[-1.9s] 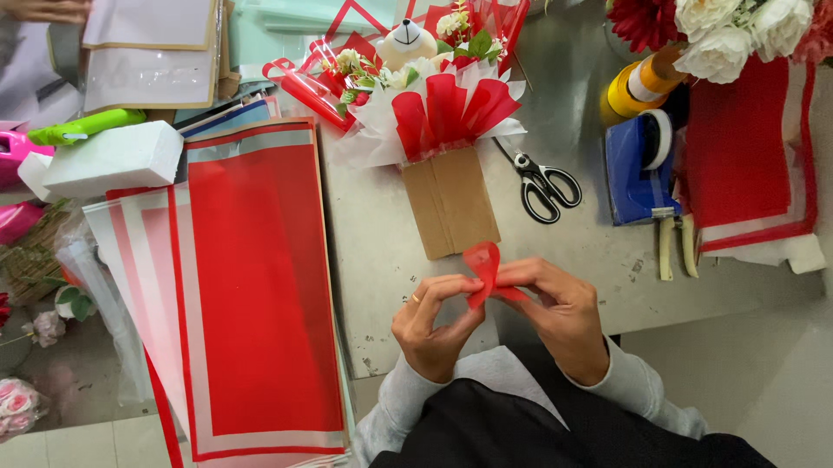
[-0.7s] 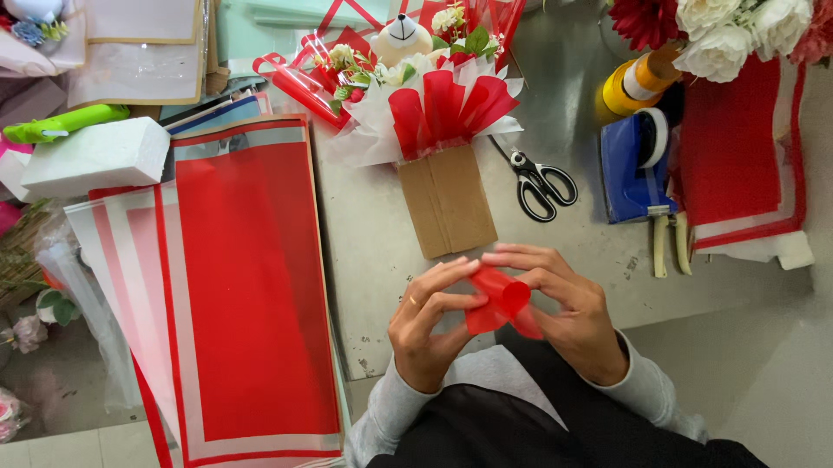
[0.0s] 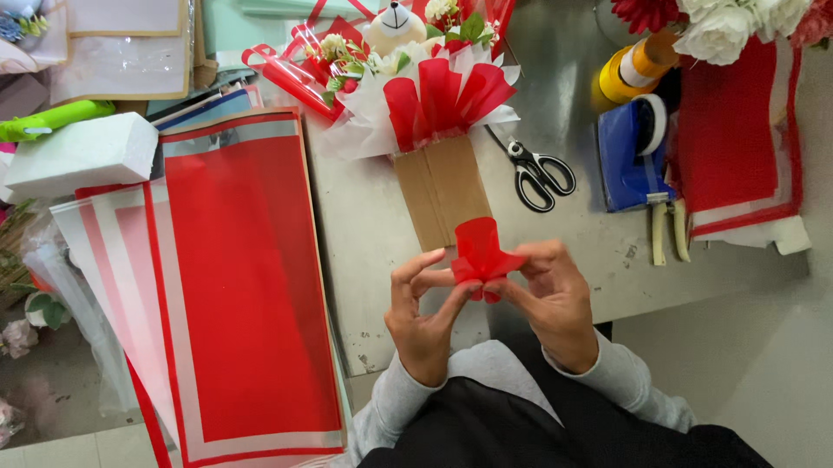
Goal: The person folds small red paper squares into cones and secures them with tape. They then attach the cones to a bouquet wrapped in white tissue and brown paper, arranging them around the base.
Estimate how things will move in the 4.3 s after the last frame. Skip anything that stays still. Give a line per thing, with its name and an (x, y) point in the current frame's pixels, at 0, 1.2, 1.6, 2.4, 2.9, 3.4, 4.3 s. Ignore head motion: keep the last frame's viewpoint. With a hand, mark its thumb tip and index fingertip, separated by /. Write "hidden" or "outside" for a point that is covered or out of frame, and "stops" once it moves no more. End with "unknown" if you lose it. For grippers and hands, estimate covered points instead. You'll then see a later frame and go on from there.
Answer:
small red paper cone: (482, 257) (458, 253) (443, 258) (466, 242) (485, 237) (481, 216) (483, 197)
left hand: (477, 283)/(439, 256) (466, 289)/(409, 232) (458, 298)/(419, 251) (483, 283)/(465, 245) (505, 271)/(489, 243) (515, 237)/(486, 212) (528, 213)/(479, 187)
right hand: (494, 291)/(510, 258) (459, 285)/(486, 235) (453, 282)/(456, 278) (483, 268)/(482, 268) (644, 209)/(628, 204) (658, 192)/(662, 188) (659, 218)/(674, 220)

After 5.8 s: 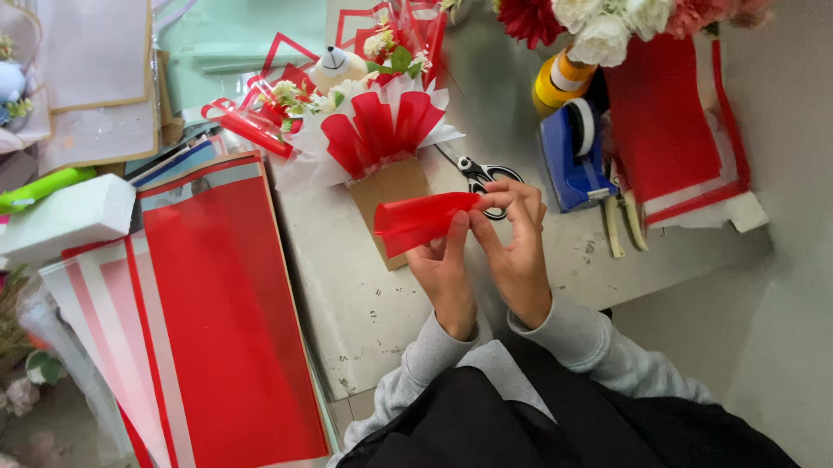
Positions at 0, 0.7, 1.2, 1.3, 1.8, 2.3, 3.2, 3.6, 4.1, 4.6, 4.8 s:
small red paper cone: (423, 220) (382, 226) (342, 185) (336, 184) (319, 160) (316, 159) (314, 153) (312, 147) (314, 146) stops
left hand: (470, 213)/(427, 202) (409, 254)/(385, 244) (361, 212)/(356, 205) (352, 205)/(349, 201) (336, 181)/(324, 186) (334, 184)/(328, 185) (341, 175)/(334, 177) (331, 175)/(331, 160) (344, 172)/(333, 155) stops
right hand: (470, 213)/(474, 212) (402, 250)/(401, 212) (360, 205)/(364, 193) (356, 196)/(357, 184) (345, 169)/(354, 162) (345, 173)/(349, 171) (347, 169)/(350, 168) (349, 171)/(349, 168) (409, 183)/(398, 170) (609, 183)/(612, 170) (596, 184)/(599, 180)

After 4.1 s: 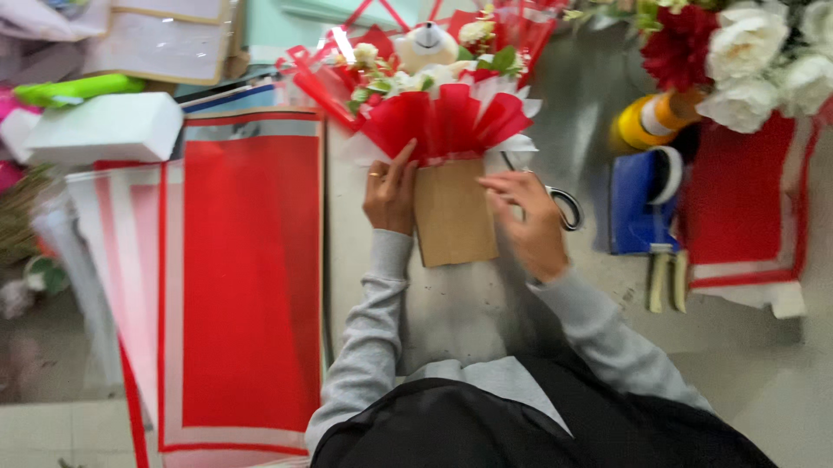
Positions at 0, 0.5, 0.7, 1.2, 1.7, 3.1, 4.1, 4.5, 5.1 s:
left hand: (416, 161)/(412, 142) (418, 163)/(413, 146) (417, 162)/(412, 147) (417, 162)/(412, 146) (418, 161)/(412, 145) (402, 162)/(402, 150) (411, 161)/(394, 158) (411, 163)/(380, 172) (403, 165)/(377, 161)
right hand: (490, 194)/(482, 178) (685, 246)/(690, 233) (670, 243)/(672, 238) (668, 261)/(672, 272) (642, 268)/(647, 254) (416, 155)/(411, 142) (426, 155)/(433, 133) (436, 172)/(431, 166) (443, 170)/(436, 157)

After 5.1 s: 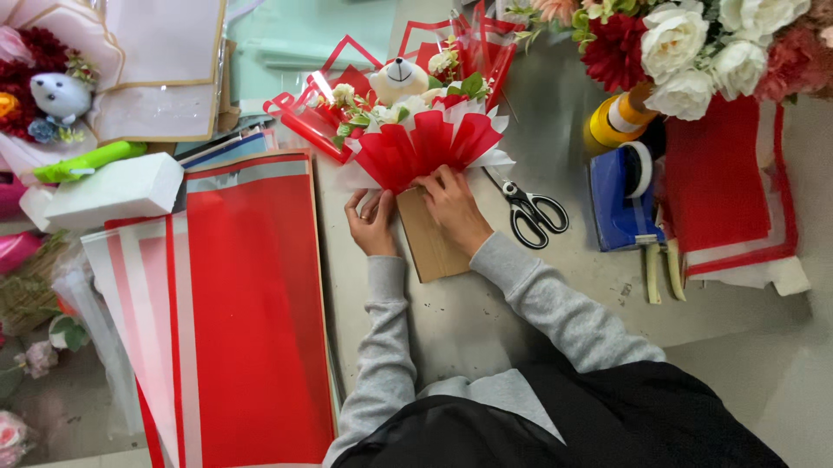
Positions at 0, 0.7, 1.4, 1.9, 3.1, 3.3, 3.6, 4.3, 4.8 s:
small red paper cone: (381, 159) (373, 158) (374, 156) (377, 162) (375, 154) (374, 155) (370, 158) (368, 161) (356, 165)
red and white bouquet with teddy bear and brown base: (416, 156) (416, 156) (416, 156) (416, 156) (409, 150) (408, 151) (404, 154) (400, 156) (395, 159)
left hand: (387, 192)/(362, 191) (385, 197)/(355, 204) (384, 195)/(356, 204) (383, 199)/(362, 208) (389, 190)/(367, 200) (385, 191)/(363, 201) (382, 193)/(363, 202) (379, 194)/(364, 203) (404, 214)/(369, 210)
right hand: (422, 192)/(414, 181) (682, 224)/(690, 216) (647, 258)/(652, 264) (558, 251)/(552, 236) (383, 183)/(374, 160) (386, 182)/(378, 160) (387, 189)/(390, 171) (383, 201)/(382, 196) (392, 192)/(386, 195)

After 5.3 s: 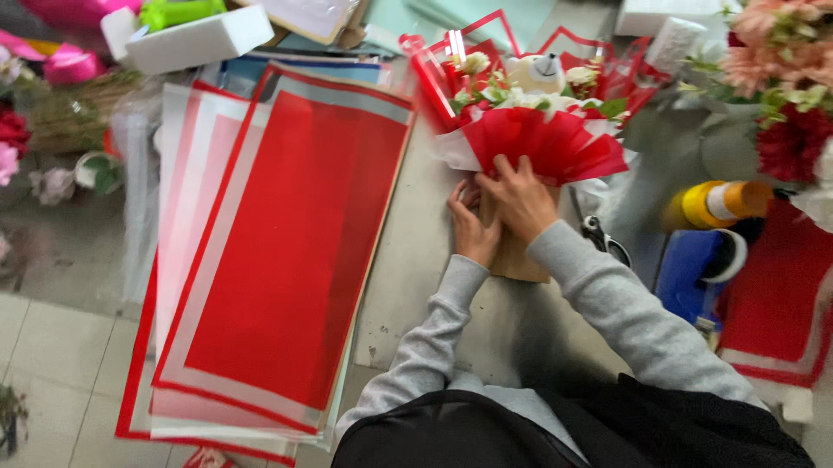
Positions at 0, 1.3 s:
small red paper cone: (491, 138) (524, 197)
red and white bouquet with teddy bear and brown base: (527, 148) (563, 208)
left hand: (501, 208)/(463, 180) (658, 360)/(672, 360)
right hand: (496, 181)/(484, 179) (722, 316)/(721, 313)

